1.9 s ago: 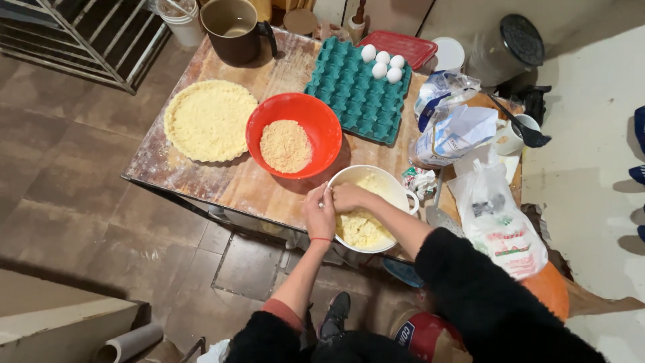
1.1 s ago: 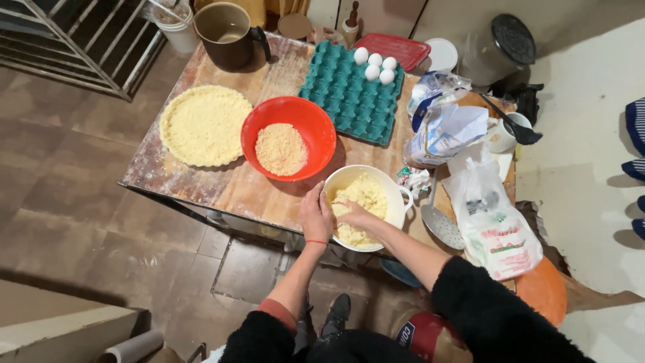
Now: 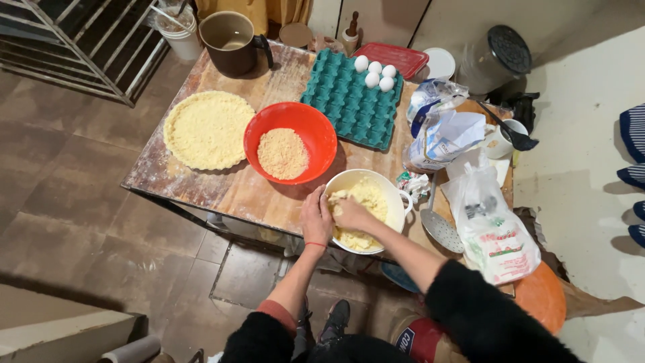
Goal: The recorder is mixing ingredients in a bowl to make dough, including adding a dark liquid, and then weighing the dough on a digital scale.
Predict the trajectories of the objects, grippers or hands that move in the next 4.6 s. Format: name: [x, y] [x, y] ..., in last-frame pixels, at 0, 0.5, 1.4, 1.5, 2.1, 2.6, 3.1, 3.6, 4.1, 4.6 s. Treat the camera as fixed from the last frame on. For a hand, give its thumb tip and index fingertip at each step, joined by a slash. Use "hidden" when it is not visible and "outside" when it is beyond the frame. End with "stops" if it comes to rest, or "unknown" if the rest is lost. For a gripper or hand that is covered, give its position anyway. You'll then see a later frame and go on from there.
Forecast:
pale yellow dough: [365, 209] [358, 217] [362, 207] [357, 215] [352, 217] [361, 211] [355, 220] [359, 209] [358, 214] [358, 219]
right hand: [331, 216]/[336, 201] [346, 199]/[345, 199] [328, 215]/[326, 213] [338, 208]/[337, 202] [358, 208]/[362, 202] [338, 234]/[336, 222] [354, 193]/[353, 201] [345, 239]/[351, 226] [351, 199]/[350, 200] [350, 198]/[355, 203]

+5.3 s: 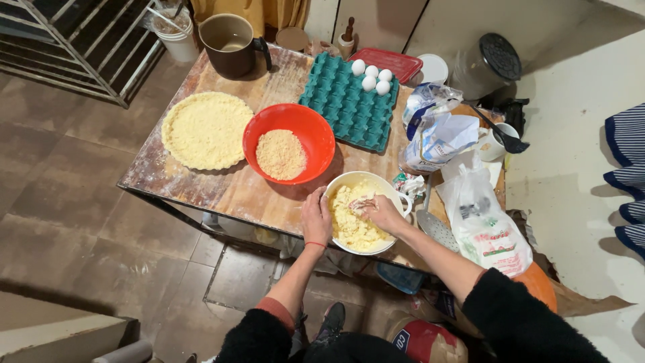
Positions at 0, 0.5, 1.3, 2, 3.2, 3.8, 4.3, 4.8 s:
pale yellow dough: [356, 220] [360, 206] [356, 216] [356, 228] [355, 227] [352, 223] [355, 226] [353, 215]
left hand: [324, 198]/[323, 188] [323, 197]/[322, 187] [324, 197]/[324, 188] [319, 221]/[325, 220] [318, 210]/[327, 208] [326, 192]/[329, 185] [320, 194]/[323, 185] [325, 187]/[329, 180]
right hand: [366, 209]/[361, 205] [346, 230]/[344, 224] [345, 198]/[343, 202] [333, 201]/[346, 207] [375, 218]/[377, 214] [363, 241]/[363, 234] [331, 198]/[336, 202] [367, 232]/[369, 225]

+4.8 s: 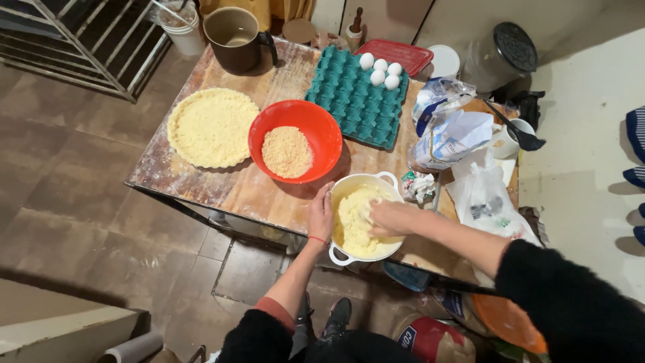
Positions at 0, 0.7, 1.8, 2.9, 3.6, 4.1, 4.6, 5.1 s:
left hand: [328, 193]/[332, 185] [326, 192]/[329, 184] [324, 191]/[328, 183] [328, 230]/[325, 213] [329, 207]/[327, 199] [323, 204]/[323, 200] stops
right hand: [372, 237]/[374, 230] [348, 204]/[344, 203] [340, 218]/[336, 220] [361, 246]/[343, 237] [344, 218]/[347, 206] [358, 213]/[365, 216] [336, 231]/[335, 223] [358, 212]/[363, 211]

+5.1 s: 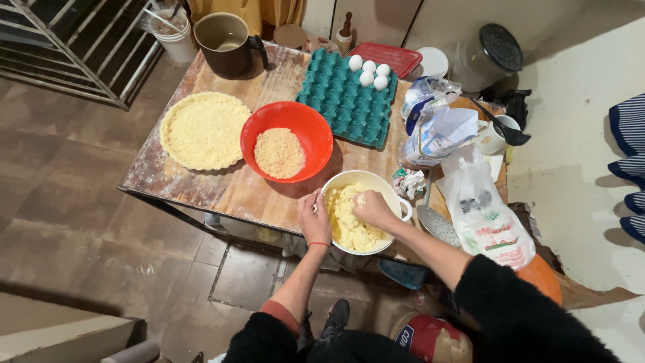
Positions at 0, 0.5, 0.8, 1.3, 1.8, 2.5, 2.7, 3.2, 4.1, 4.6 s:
white two-handled mixing bowl: [360, 212] [358, 211] [360, 212] [362, 213] [358, 215] [365, 215] [366, 216] [363, 222] [483, 331] outside
pale yellow dough: [352, 220] [353, 208] [354, 219] [353, 218] [350, 212] [358, 213] [357, 222] [356, 217] [459, 313] outside
left hand: [320, 196]/[320, 191] [319, 195]/[319, 188] [320, 195]/[320, 190] [324, 199]/[317, 198] [323, 196]/[326, 195] [333, 186]/[341, 188] [333, 185]/[341, 189] [333, 187]/[341, 188] [463, 256]/[482, 264] outside
right hand: [354, 206]/[359, 206] [332, 234]/[329, 225] [343, 200]/[342, 204] [363, 210]/[370, 200] [342, 239]/[332, 226] [357, 229]/[354, 222] [369, 203]/[376, 205] [354, 246]/[359, 245] [445, 290]/[446, 280] outside

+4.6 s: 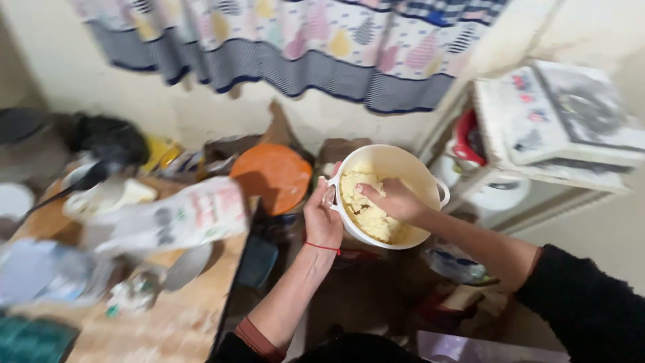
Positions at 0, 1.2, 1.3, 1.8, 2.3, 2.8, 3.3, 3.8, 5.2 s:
white two-handled mixing bowl: [388, 197] outside outside outside outside outside stops
pale yellow dough: [370, 207] [586, 113] [611, 101] outside outside outside outside outside outside
left hand: [321, 181]/[339, 166] [559, 36]/[594, 46] [587, 19]/[631, 24] outside [640, 20]/outside [588, 78]/[587, 81] [567, 111]/[563, 111] [546, 136]/[563, 125] [532, 143]/[549, 134]
right hand: [360, 188]/[360, 186] [568, 100]/[573, 106] [598, 79]/[597, 89] outside outside outside/[644, 84] outside outside outside

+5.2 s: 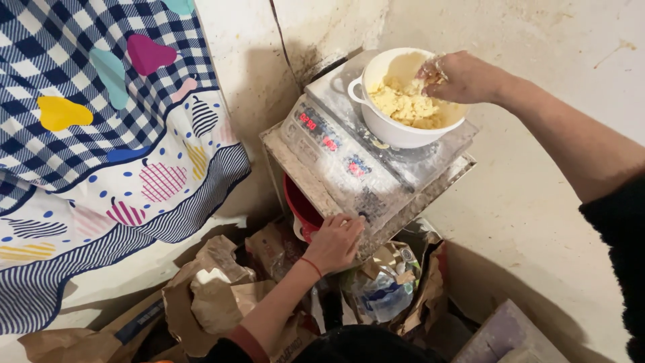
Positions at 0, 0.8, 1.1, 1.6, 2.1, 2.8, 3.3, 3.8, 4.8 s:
white two-handled mixing bowl: [412, 98] [412, 98] [412, 98] [412, 98] [425, 124] [418, 117] [418, 117] [421, 111] [435, 225]
pale yellow dough: [405, 104] [404, 111] [402, 122] [409, 129] [414, 134] [403, 137] [411, 128] [411, 128] [420, 211]
left hand: [356, 245]/[361, 225] [363, 236]/[365, 212] [373, 170]/[348, 125] [314, 104]/[317, 93] [367, 128]/[370, 130] [337, 116]/[339, 121] [255, 74]/[261, 69] [358, 120]/[360, 126] [336, 209]/[368, 182]
right hand: [428, 93]/[423, 76] [428, 93]/[422, 80] [416, 100]/[414, 95] [407, 98]/[403, 97] [388, 106]/[392, 106] [439, 125]/[406, 126] [445, 92]/[454, 89] [418, 114]/[424, 112] [422, 174]/[410, 158]

